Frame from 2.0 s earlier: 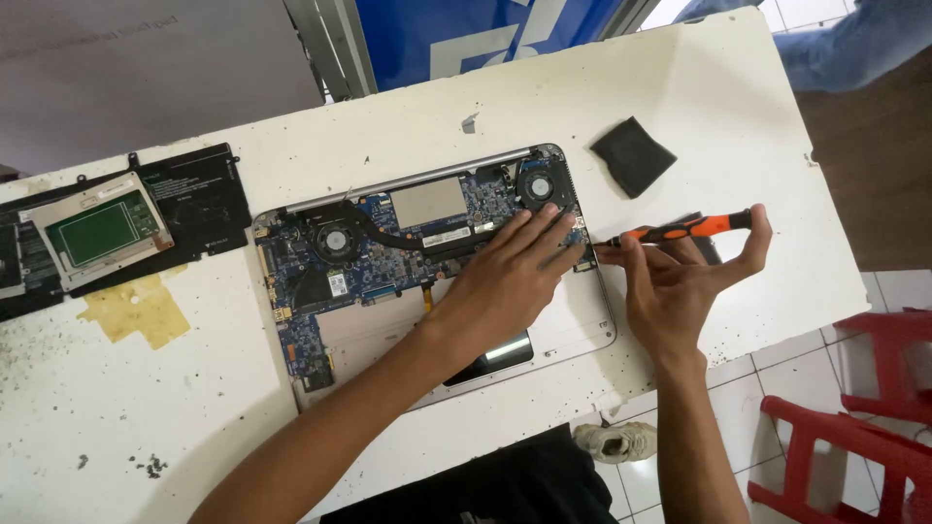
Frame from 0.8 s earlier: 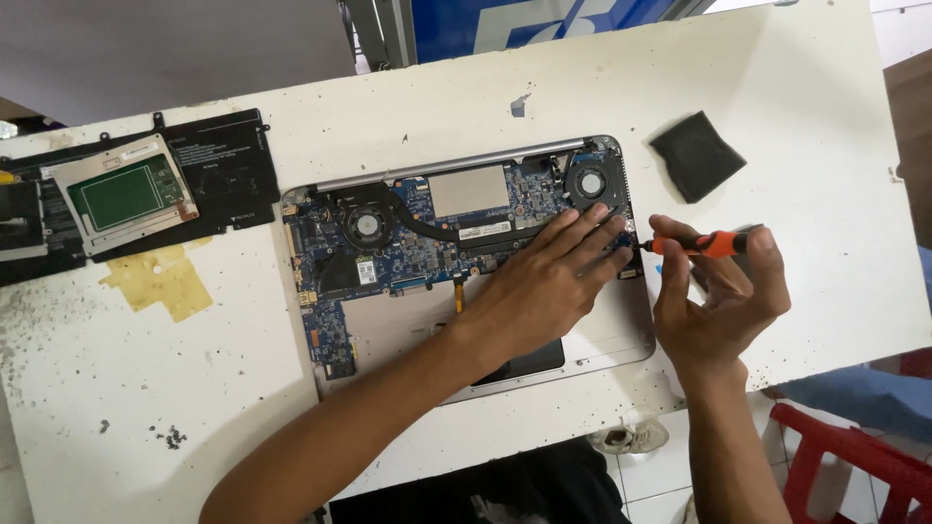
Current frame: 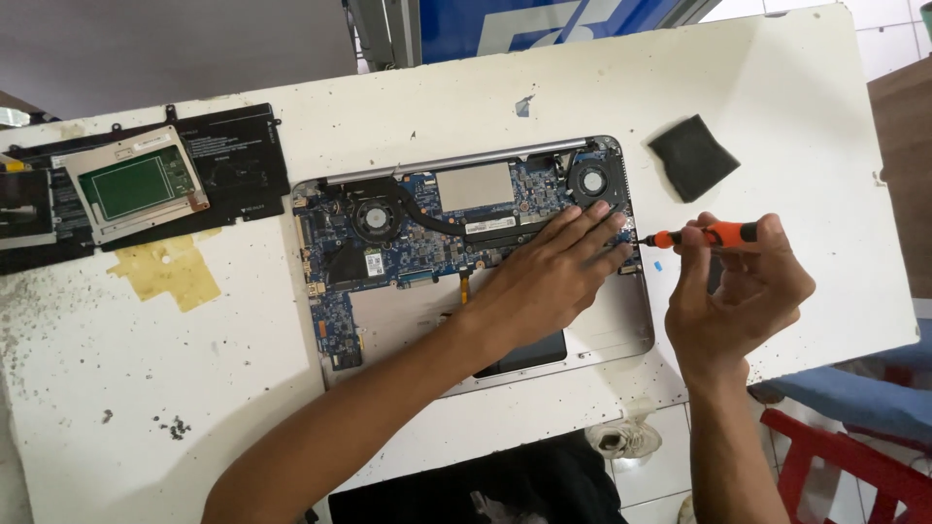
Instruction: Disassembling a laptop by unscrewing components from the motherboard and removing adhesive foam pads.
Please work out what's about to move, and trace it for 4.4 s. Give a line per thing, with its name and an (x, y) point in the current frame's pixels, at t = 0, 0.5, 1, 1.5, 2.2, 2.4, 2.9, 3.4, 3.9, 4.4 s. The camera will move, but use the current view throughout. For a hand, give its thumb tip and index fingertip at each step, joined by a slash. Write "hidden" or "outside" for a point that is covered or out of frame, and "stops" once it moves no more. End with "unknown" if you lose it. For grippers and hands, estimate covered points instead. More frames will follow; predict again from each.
orange and black screwdriver: (702, 236) (713, 241) (706, 245) (699, 250) (682, 239) (686, 242) (678, 241) (678, 245) (679, 239) (672, 240)
right hand: (698, 229)/(760, 230) (709, 237)/(771, 238) (702, 245)/(764, 256) (668, 249)/(702, 289) (679, 253)/(686, 235) (672, 244)/(726, 288) (671, 261)/(693, 249) (674, 255)/(728, 277) (670, 252)/(705, 240) (675, 252)/(700, 253)

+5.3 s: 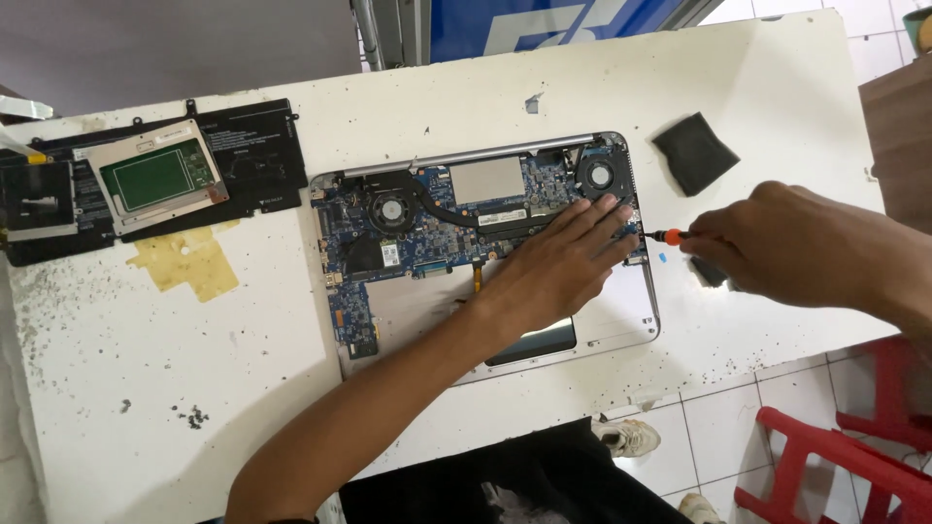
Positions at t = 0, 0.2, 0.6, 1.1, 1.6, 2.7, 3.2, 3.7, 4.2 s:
orange and black screwdriver: (690, 237) (684, 235) (666, 231) (681, 239) (684, 242) (672, 231) (706, 235) stops
left hand: (601, 269)/(633, 237) (609, 273)/(629, 227) (610, 272)/(609, 198) (602, 266)/(602, 193) (602, 263)/(602, 189) (616, 268)/(619, 194) (621, 270)/(643, 213) stops
right hand: (685, 241)/(722, 282) (667, 234)/(712, 271) (661, 229)/(679, 269) (665, 246)/(676, 253) (683, 247)/(704, 235) (681, 245)/(690, 232) (703, 257)/(709, 232) (700, 248)/(710, 231) (702, 249)/(705, 233)

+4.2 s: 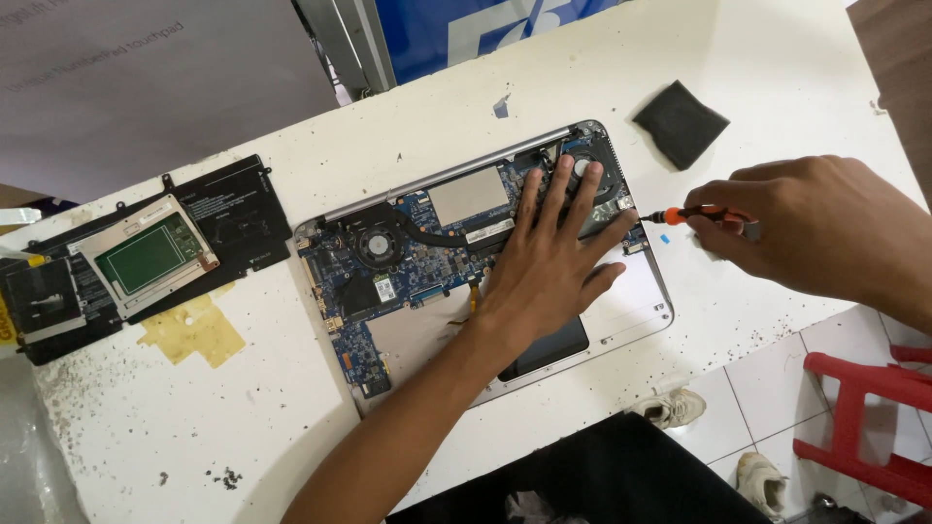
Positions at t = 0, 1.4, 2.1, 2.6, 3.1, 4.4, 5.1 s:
orange and black screwdriver: (699, 214) (701, 216) (675, 217) stops
right hand: (699, 232)/(701, 212) (697, 227)/(691, 212) (673, 216)/(728, 229) (722, 243)/(725, 215) (721, 254)/(691, 211) (697, 249)/(705, 194) (720, 265)/(663, 210)

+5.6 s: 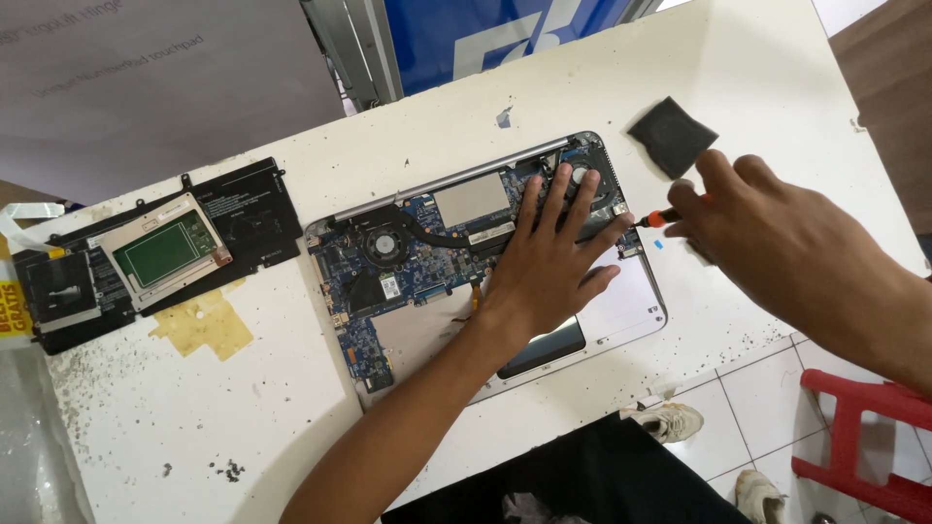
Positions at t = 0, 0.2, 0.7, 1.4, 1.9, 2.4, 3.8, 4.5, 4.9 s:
right hand: (719, 256)/(679, 199) (725, 243)/(682, 212) (708, 241)/(656, 209) (704, 247)/(653, 214) (730, 242)/(696, 208) (723, 253)/(683, 211) (736, 247)/(689, 204) (728, 247)/(678, 206) (735, 242)/(694, 202)

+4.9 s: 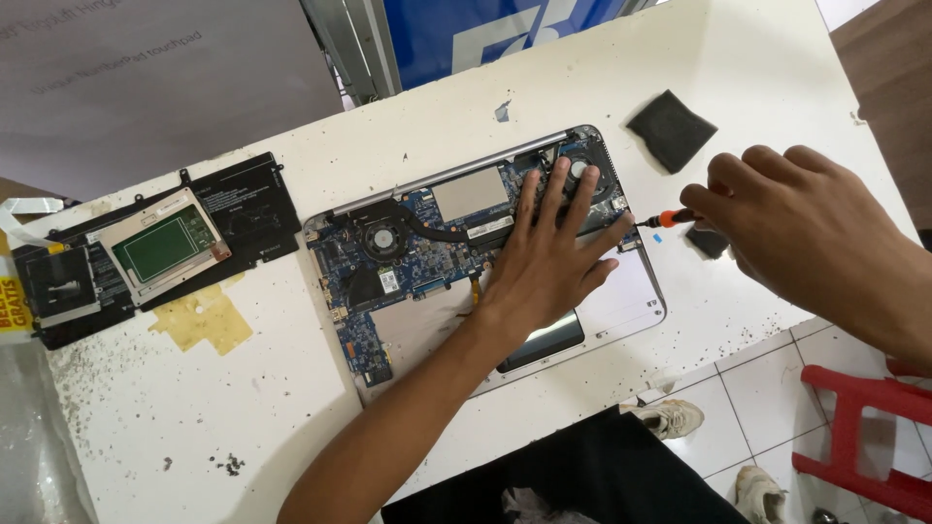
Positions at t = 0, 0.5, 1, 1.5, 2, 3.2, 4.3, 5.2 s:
orange and black screwdriver: (677, 217) (681, 212) (714, 209) (758, 231) (755, 232) (700, 252) (689, 261) (680, 269)
left hand: (613, 264)/(631, 214) (614, 263)/(628, 212) (622, 214)/(628, 220) (625, 212)/(618, 206) (623, 201)/(622, 190) (583, 216)/(623, 209) (591, 215)/(622, 222) (593, 216)/(627, 225)
right hand: (734, 234)/(693, 194) (736, 234)/(701, 191) (738, 223)/(736, 190) (768, 240)/(776, 225) (769, 242)/(777, 226) (699, 264)/(696, 247) (685, 269)/(689, 254) (672, 271)/(686, 264)

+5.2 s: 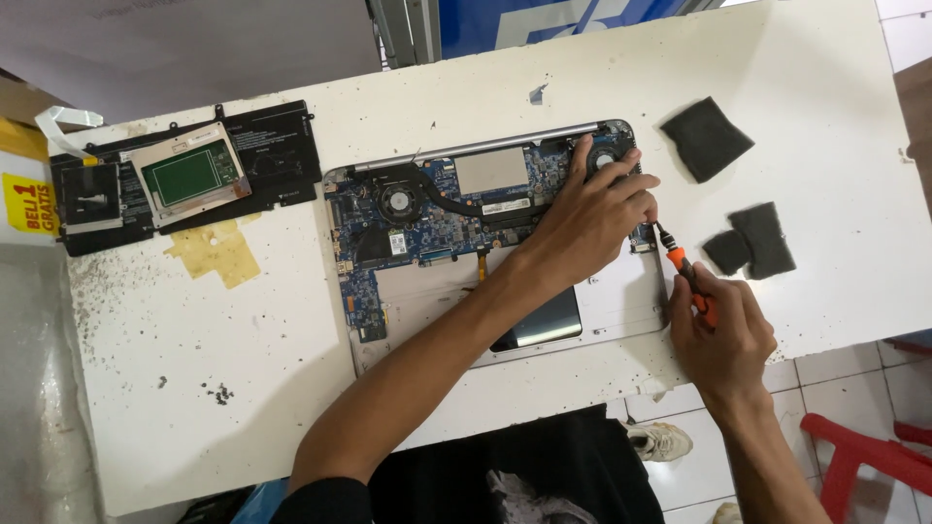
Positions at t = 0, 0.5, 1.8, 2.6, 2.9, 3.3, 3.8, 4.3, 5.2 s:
orange and black screwdriver: (689, 277) (708, 272) (576, 308) (702, 284) (771, 293) (767, 228) (753, 190) (747, 184) (720, 192)
left hand: (610, 211)/(642, 225) (641, 211)/(652, 205) (152, 433)/(142, 441) (134, 429)/(131, 409) (189, 403)/(193, 353) (209, 393)/(231, 365) (219, 372)/(258, 350) (219, 373)/(256, 352) (576, 290)/(585, 283)
right hand: (681, 278)/(696, 272) (705, 272)/(717, 272) (573, 314)/(585, 298) (739, 274)/(735, 282) (796, 273)/(773, 269) (752, 211)/(832, 214) (716, 184)/(813, 168) (709, 177)/(799, 165) (672, 196)/(753, 184)

